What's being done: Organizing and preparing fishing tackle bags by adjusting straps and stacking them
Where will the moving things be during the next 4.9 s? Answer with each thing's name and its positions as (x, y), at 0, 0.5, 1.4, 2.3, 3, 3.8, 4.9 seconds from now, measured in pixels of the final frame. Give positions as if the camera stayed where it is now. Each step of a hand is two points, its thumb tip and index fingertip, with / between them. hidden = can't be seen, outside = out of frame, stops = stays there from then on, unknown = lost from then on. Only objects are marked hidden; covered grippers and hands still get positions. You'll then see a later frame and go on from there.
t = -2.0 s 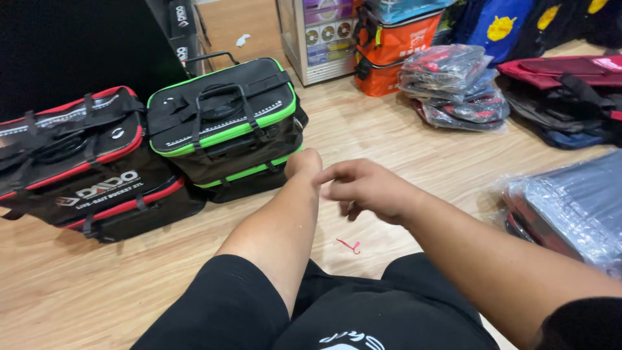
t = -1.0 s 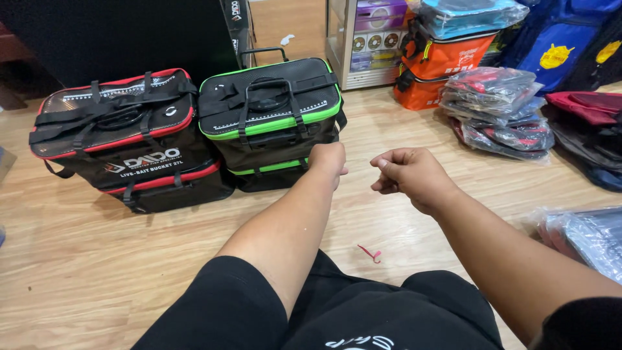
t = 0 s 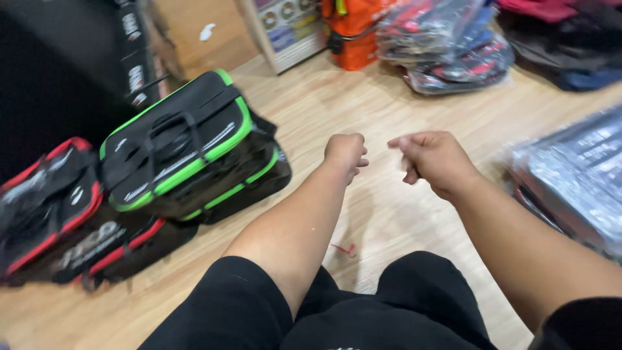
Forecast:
left hand: (360, 142)/(358, 144) (381, 97)/(379, 102) (282, 73)/(287, 79) (267, 58)/(268, 67) (308, 61)/(307, 73) (295, 68)/(301, 72) (295, 45)/(284, 50)
right hand: (401, 143)/(395, 143) (426, 106)/(430, 91) (321, 46)/(329, 56) (339, 18)/(346, 28) (385, 25)/(388, 35) outside/(379, 10) outside

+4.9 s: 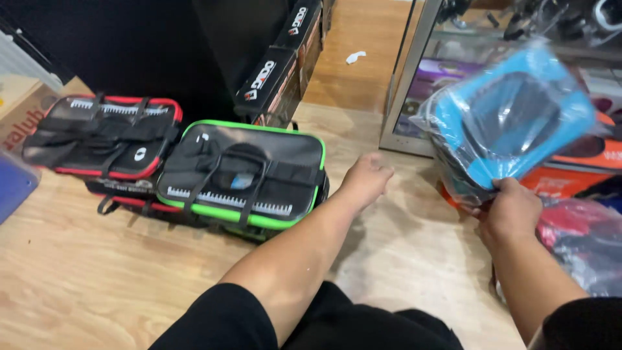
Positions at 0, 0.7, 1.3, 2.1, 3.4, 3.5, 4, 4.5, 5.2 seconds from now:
light blue folded tackle bag in clear plastic wrap: (507, 122) (425, 314) (385, 333) (386, 326) (430, 308) (429, 305) (391, 323) (386, 343) (384, 330)
left hand: (389, 170)/(380, 159) (379, 293)/(373, 268) (347, 298)/(356, 297) (351, 292)/(337, 302) (353, 285)/(351, 250) (364, 286)/(363, 262) (390, 290)/(371, 271) (382, 290)/(350, 268) (357, 290)/(350, 284)
right hand: (504, 181)/(497, 178) (474, 319)/(474, 331) (428, 322)/(432, 332) (447, 309)/(454, 328) (526, 307)/(532, 304) (521, 305)/(523, 295) (399, 301)/(416, 292) (356, 333)/(374, 286) (379, 322)/(386, 277)

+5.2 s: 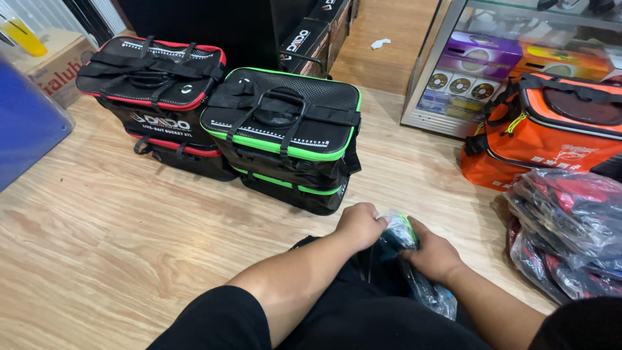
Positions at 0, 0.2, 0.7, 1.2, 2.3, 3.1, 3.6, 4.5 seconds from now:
light blue folded tackle bag in clear plastic wrap: (406, 262) (407, 266) (409, 264) (414, 267) (416, 274) (419, 267) (422, 277) (428, 282)
left hand: (385, 222)/(377, 220) (388, 229)/(383, 227) (389, 238)/(387, 229) (382, 242)/(384, 238) (403, 243)/(404, 238) (406, 267)/(402, 259) (409, 266)/(418, 256) (415, 273)/(405, 259)
right hand: (402, 254)/(409, 219) (403, 253)/(413, 220) (407, 243)/(419, 220) (399, 248)/(407, 225) (406, 225)/(409, 226) (435, 238)/(441, 238) (415, 250)/(407, 245) (431, 254)/(438, 256)

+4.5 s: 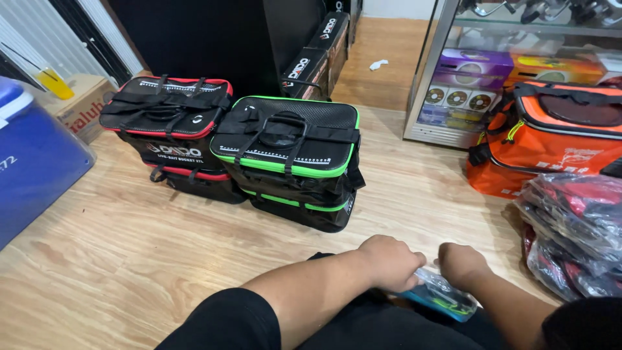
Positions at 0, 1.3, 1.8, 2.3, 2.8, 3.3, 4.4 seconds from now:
light blue folded tackle bag in clear plastic wrap: (434, 291) (435, 269) (434, 267) (432, 282) (428, 279) (425, 262) (412, 247)
left hand: (418, 280)/(408, 267) (412, 281)/(404, 276) (406, 291)/(400, 285) (407, 299)/(425, 285) (407, 289)/(411, 281) (408, 254)/(414, 245) (325, 214)/(330, 227)
right hand: (438, 263)/(445, 266) (450, 261)/(452, 269) (453, 253)/(458, 248) (422, 256)/(419, 248) (414, 256)/(428, 234) (428, 265)/(437, 214) (479, 230)/(472, 236)

